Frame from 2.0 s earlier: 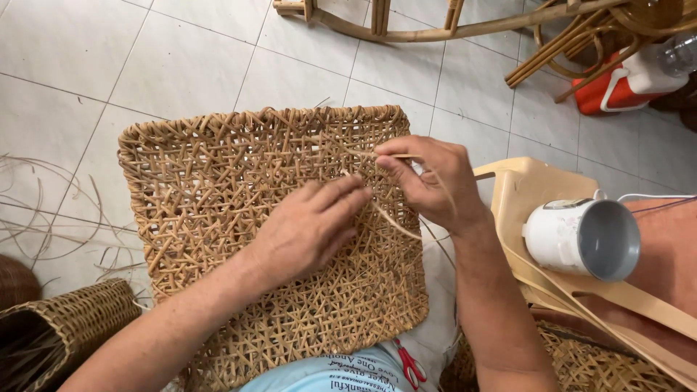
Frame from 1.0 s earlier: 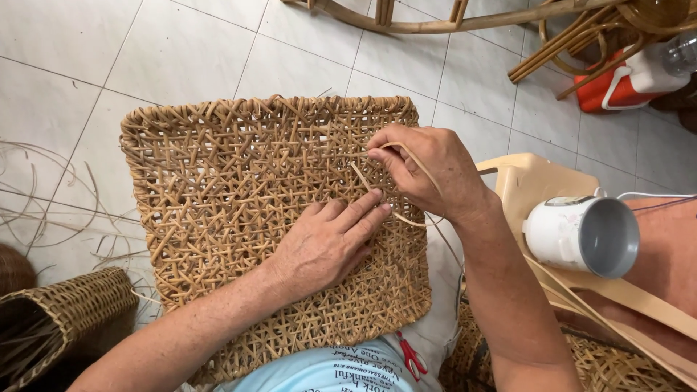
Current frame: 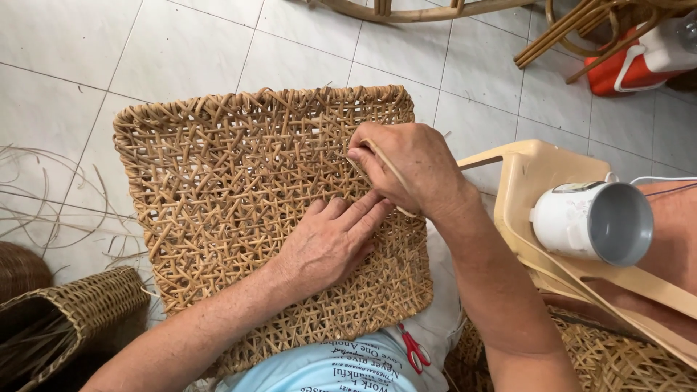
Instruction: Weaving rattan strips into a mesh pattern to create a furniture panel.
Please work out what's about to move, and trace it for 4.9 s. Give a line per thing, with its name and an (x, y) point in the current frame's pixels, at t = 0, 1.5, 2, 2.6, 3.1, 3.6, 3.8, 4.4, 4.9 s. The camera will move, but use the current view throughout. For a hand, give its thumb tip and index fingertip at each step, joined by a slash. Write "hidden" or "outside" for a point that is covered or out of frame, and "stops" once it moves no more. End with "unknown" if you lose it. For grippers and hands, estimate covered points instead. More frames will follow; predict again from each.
thin rattan weaving strip: (390, 167) (374, 135) (422, 140) (401, 186) (389, 180) (375, 216) (377, 222) stops
left hand: (367, 243)/(386, 199) (311, 126)/(302, 126) (332, 184)/(338, 176) (357, 225)/(365, 197) (355, 228)/(369, 197) (335, 245)/(353, 216) (336, 252)/(354, 232) (309, 221)/(308, 201) (321, 207)/(320, 185)
right hand: (361, 149)/(360, 152) (393, 105)/(386, 100) (395, 121)/(387, 119) (363, 156)/(359, 163) (354, 148)/(353, 156) (347, 183)/(344, 176) (348, 188)/(345, 180) (345, 190)/(340, 183) (347, 189)/(341, 185)

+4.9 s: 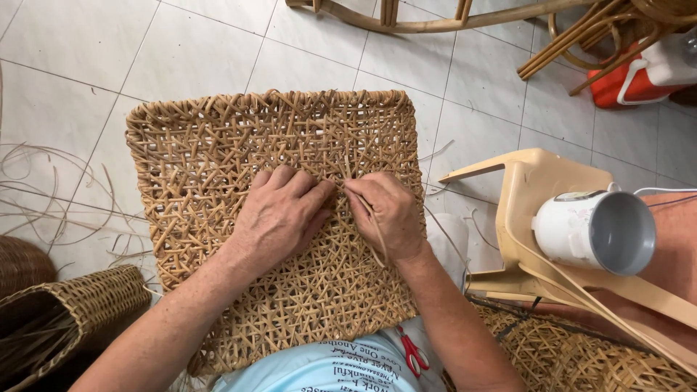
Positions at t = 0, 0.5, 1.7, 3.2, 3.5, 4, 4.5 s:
thin rattan weaving strip: (377, 226) (381, 225) (392, 210) (382, 219) (382, 219) (379, 215) (399, 215)
left hand: (325, 208)/(325, 186) (327, 209)/(327, 191) (323, 158)/(320, 147) (318, 153)/(320, 146) (317, 159)/(321, 149) stops

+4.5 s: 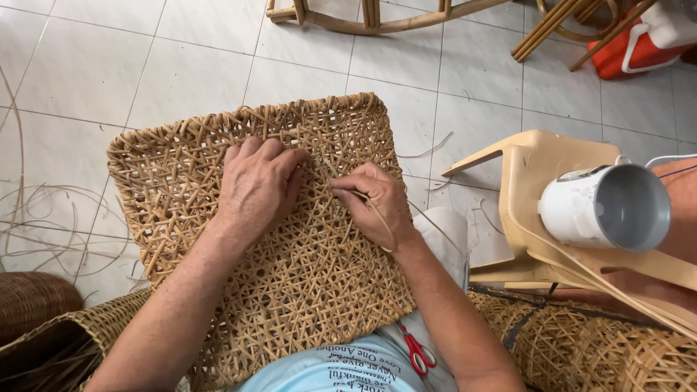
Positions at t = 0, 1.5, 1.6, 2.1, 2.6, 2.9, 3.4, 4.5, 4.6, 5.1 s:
thin rattan weaving strip: (380, 218) (358, 235) (358, 240) (394, 206) (381, 195) (378, 179) (346, 195) (364, 223) stops
left hand: (295, 169)/(300, 158) (284, 218)/(298, 206) (282, 216)/(297, 205) (315, 237)/(334, 204) (328, 242)/(356, 211) (336, 236)/(355, 209) (346, 241)/(344, 222) (336, 265)/(347, 249) (335, 268)/(346, 254) (292, 184)/(296, 167)
right hand: (339, 190)/(330, 186) (329, 223)/(323, 212) (329, 225)/(321, 214) (363, 193)/(354, 184) (342, 170)/(336, 170) (334, 160)/(334, 165) (329, 157)/(334, 166) (332, 193)/(328, 185) stops

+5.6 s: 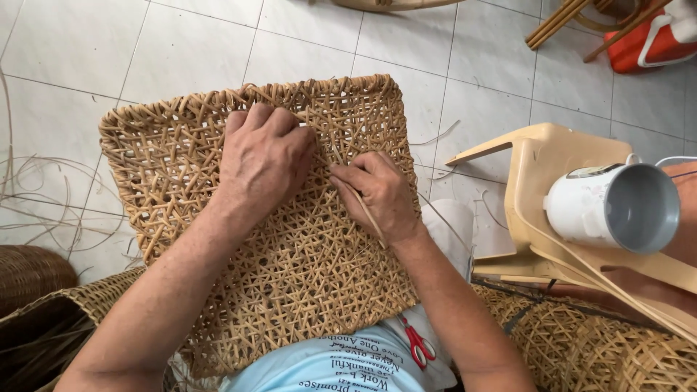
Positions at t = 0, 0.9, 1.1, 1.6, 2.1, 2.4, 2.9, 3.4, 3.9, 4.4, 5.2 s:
thin rattan weaving strip: (368, 213) (344, 176) (339, 170) (343, 171) (290, 128) (248, 113) (265, 98) (265, 96) (224, 45) (245, 98) (231, 99)
left hand: (305, 139)/(300, 140) (282, 117)/(279, 121) (234, 90)/(232, 96) (285, 107)/(286, 108) (198, 33)/(186, 36) (122, 13)/(122, 16) (227, 44)/outside (279, 119)/(254, 85) (295, 129)/(275, 105) (214, 62)/(186, 92) (150, 20)/(133, 53)
right hand: (337, 176)/(335, 172) (320, 151)/(331, 147) (317, 154)/(328, 152) (322, 153)/(330, 156) (325, 160)/(326, 156) (318, 163)/(327, 161) (327, 149)/(340, 164) (326, 150)/(339, 164) (324, 150)/(340, 163) (322, 154)/(338, 165) (332, 150)/(335, 145)

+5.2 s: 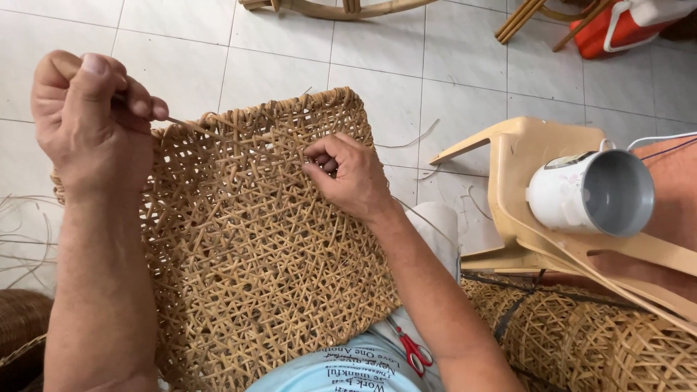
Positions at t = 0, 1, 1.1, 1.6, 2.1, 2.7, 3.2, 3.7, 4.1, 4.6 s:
woven rattan mesh panel: (240, 236) (246, 246) (247, 261) (247, 261) (247, 261) (247, 261) (247, 261) (247, 261) (245, 257) (251, 250)
thin rattan weaving strip: (196, 127) (218, 139) (211, 158) (154, 175) (279, 184) (316, 177) (309, 193) (348, 181) (335, 209) (330, 201)
left hand: (100, 60)/(85, 95) (126, 111)/(91, 140) (124, 158)/(86, 169) outside (229, 152)/(216, 177) (211, 147)/(244, 137) (232, 170)/(240, 156) (292, 225)/(290, 174) (307, 263)/(328, 224) (312, 263)/(334, 226)
right hand: (308, 166)/(310, 161) (313, 161)/(318, 166) (303, 151)/(300, 150) (265, 197)/(242, 204) (261, 183)/(251, 162) (280, 174)/(280, 165) (276, 199)/(279, 178) (317, 166)/(313, 157) (312, 175)/(301, 172) (308, 169)/(300, 167)

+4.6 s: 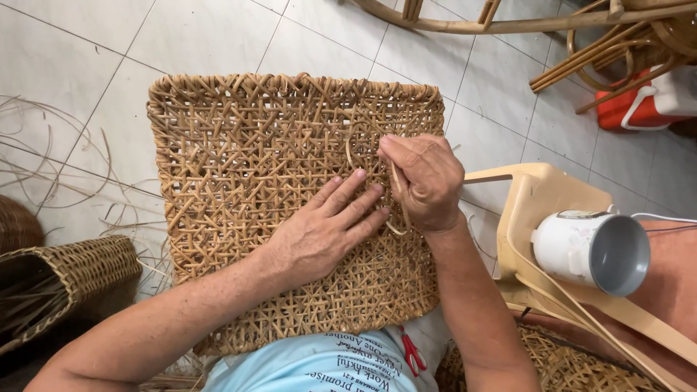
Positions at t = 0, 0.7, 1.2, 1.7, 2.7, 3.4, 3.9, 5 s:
thin rattan weaving strip: (396, 183) (413, 172) (414, 171) (403, 183) (430, 160) (416, 152) (402, 155) (367, 203)
left hand: (348, 239)/(382, 209) (354, 237)/(389, 206) (351, 239)/(390, 208) (354, 238)/(390, 207) (363, 233)/(402, 203) (362, 236)/(401, 202) (367, 238)/(401, 201) (344, 271)/(375, 234)
right hand: (383, 148)/(381, 144) (394, 147)/(395, 142) (393, 149)/(396, 142) (380, 159)/(380, 152) (391, 149)/(392, 142) (369, 131)/(369, 135) (360, 129)/(361, 135) (341, 172)/(342, 167)

